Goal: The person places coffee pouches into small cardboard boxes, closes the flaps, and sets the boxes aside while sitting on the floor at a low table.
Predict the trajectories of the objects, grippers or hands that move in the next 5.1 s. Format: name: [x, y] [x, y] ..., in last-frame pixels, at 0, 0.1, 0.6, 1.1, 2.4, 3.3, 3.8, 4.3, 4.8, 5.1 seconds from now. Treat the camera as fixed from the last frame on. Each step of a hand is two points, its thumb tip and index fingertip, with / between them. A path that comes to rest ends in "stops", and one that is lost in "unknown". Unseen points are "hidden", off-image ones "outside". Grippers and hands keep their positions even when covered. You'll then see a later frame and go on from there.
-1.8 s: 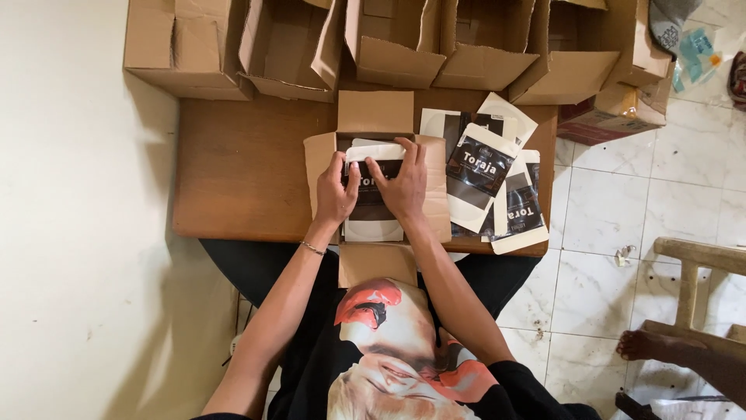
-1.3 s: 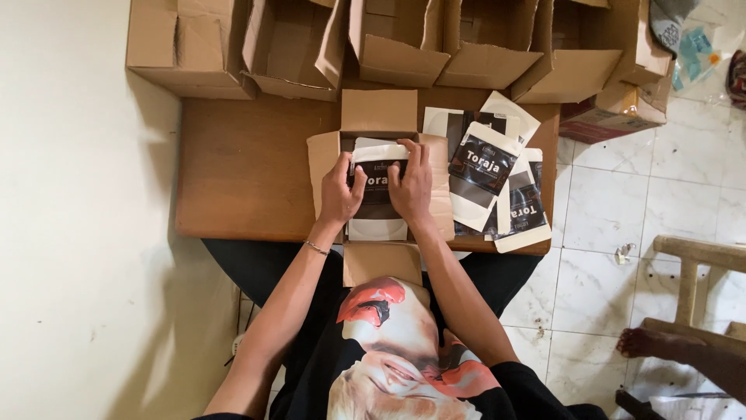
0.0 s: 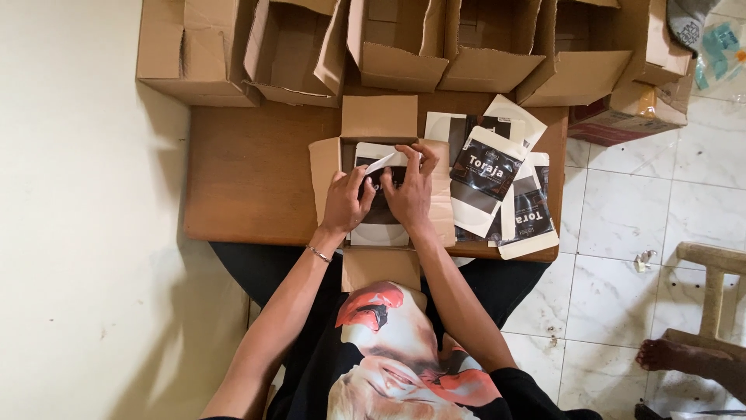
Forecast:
left hand: [370, 180]/[371, 170] [370, 178]/[369, 169] [369, 174]/[364, 167] [371, 175]/[368, 169] [371, 175]/[369, 168] [368, 169]/[356, 180] [365, 168]/[352, 181] [355, 168]/[353, 178] [354, 162]/[353, 175] [366, 164]/[355, 176]
right hand: [385, 170]/[397, 148] [384, 171]/[396, 147] [377, 171]/[399, 157] [375, 167]/[400, 157] [369, 168]/[399, 156] [402, 171]/[394, 149] [410, 169]/[406, 137] stops

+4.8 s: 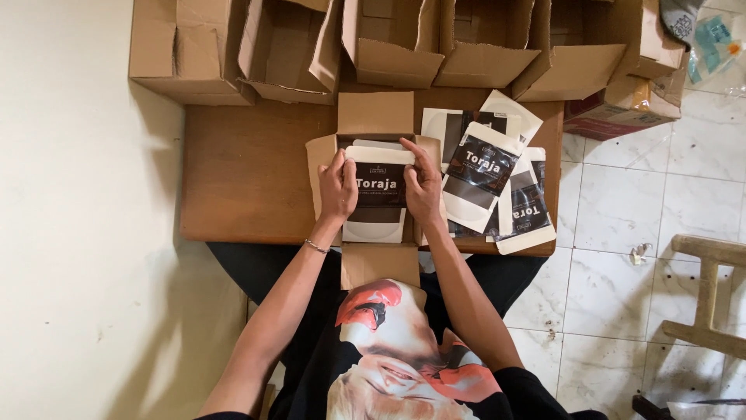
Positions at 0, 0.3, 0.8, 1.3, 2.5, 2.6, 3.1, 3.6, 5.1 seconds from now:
left hand: [355, 159]/[353, 172] [367, 161]/[355, 173] [355, 163]/[354, 175] [361, 161]/[356, 171] [388, 173]/[352, 164] [387, 173]/[352, 160] [390, 172]/[354, 166] [367, 163]/[356, 165] [396, 170]/[359, 155]
right hand: [410, 165]/[404, 137] [410, 164]/[403, 139] [411, 167]/[402, 141] [408, 169]/[403, 141] [401, 182]/[393, 169] [400, 183]/[392, 173] [398, 182]/[391, 172] [399, 180]/[391, 175] [399, 180]/[396, 177]

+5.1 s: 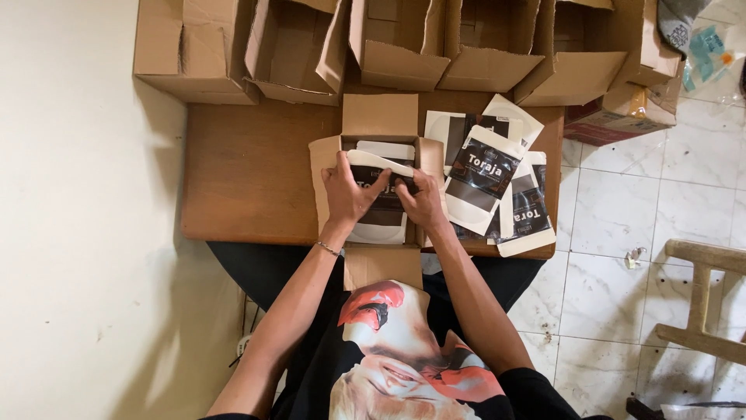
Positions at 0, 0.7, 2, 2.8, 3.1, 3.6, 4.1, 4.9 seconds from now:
right hand: [398, 181]/[395, 179] [396, 182]/[390, 176] [391, 187]/[387, 157] [394, 195]/[389, 152] stops

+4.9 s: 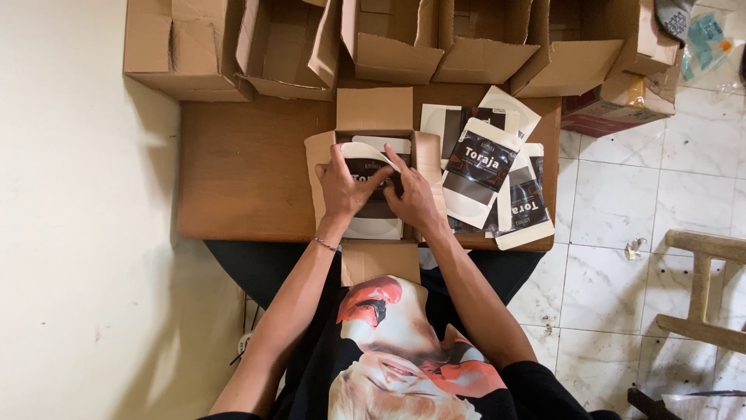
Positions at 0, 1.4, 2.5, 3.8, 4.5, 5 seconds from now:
left hand: [401, 170]/[353, 146] [351, 158]/[355, 158] [355, 158]/[356, 156] [348, 161]/[350, 164] [361, 160]/[353, 164] [356, 160]/[353, 166]
right hand: [391, 186]/[387, 144] [409, 164]/[400, 158] [369, 186]/[405, 132] [413, 164]/[404, 136] [402, 166]/[400, 147] [408, 163]/[404, 156]

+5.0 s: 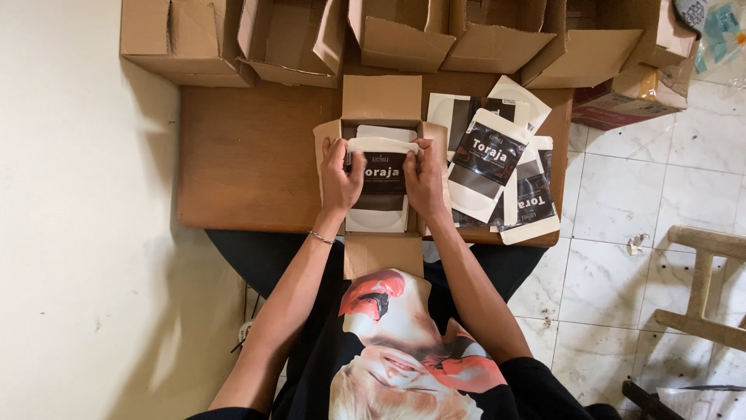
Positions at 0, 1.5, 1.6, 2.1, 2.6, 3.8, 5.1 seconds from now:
left hand: [359, 149]/[356, 156] [358, 153]/[354, 159] [368, 155]/[355, 159] [362, 156]/[356, 159] [358, 153]/[354, 160] [375, 153]/[359, 157] [384, 155]/[358, 155]
right hand: [412, 154]/[408, 146] [408, 159]/[408, 150] [401, 159]/[406, 150] [404, 159]/[406, 149] [402, 160]/[405, 150] [389, 156]/[407, 147] [405, 157]/[406, 148]

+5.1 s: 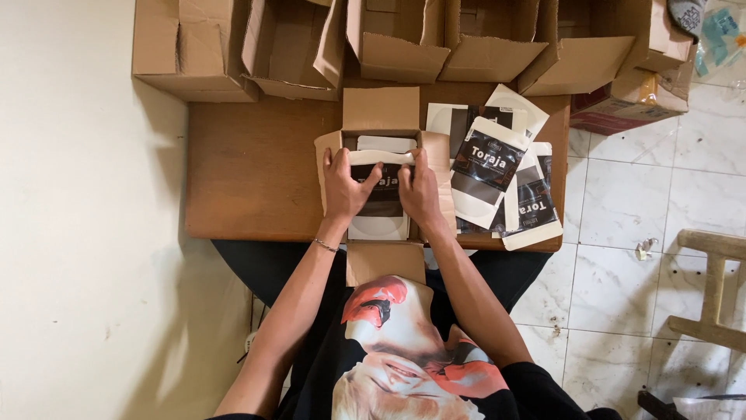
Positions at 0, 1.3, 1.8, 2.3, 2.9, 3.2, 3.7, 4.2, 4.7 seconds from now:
left hand: [383, 164]/[358, 164] [374, 154]/[360, 162] [381, 156]/[363, 163] [370, 154]/[362, 165] [373, 156]/[363, 163] [383, 161]/[377, 160] [384, 163]/[374, 163] [378, 159]/[368, 157] [380, 162]/[371, 156]
right hand: [404, 165]/[405, 156] [404, 161]/[406, 156] [401, 162]/[407, 159] [411, 164]/[405, 148] [389, 174]/[401, 155] [384, 179]/[397, 149] [381, 182]/[391, 151] [376, 186]/[383, 155] [378, 187]/[391, 145]

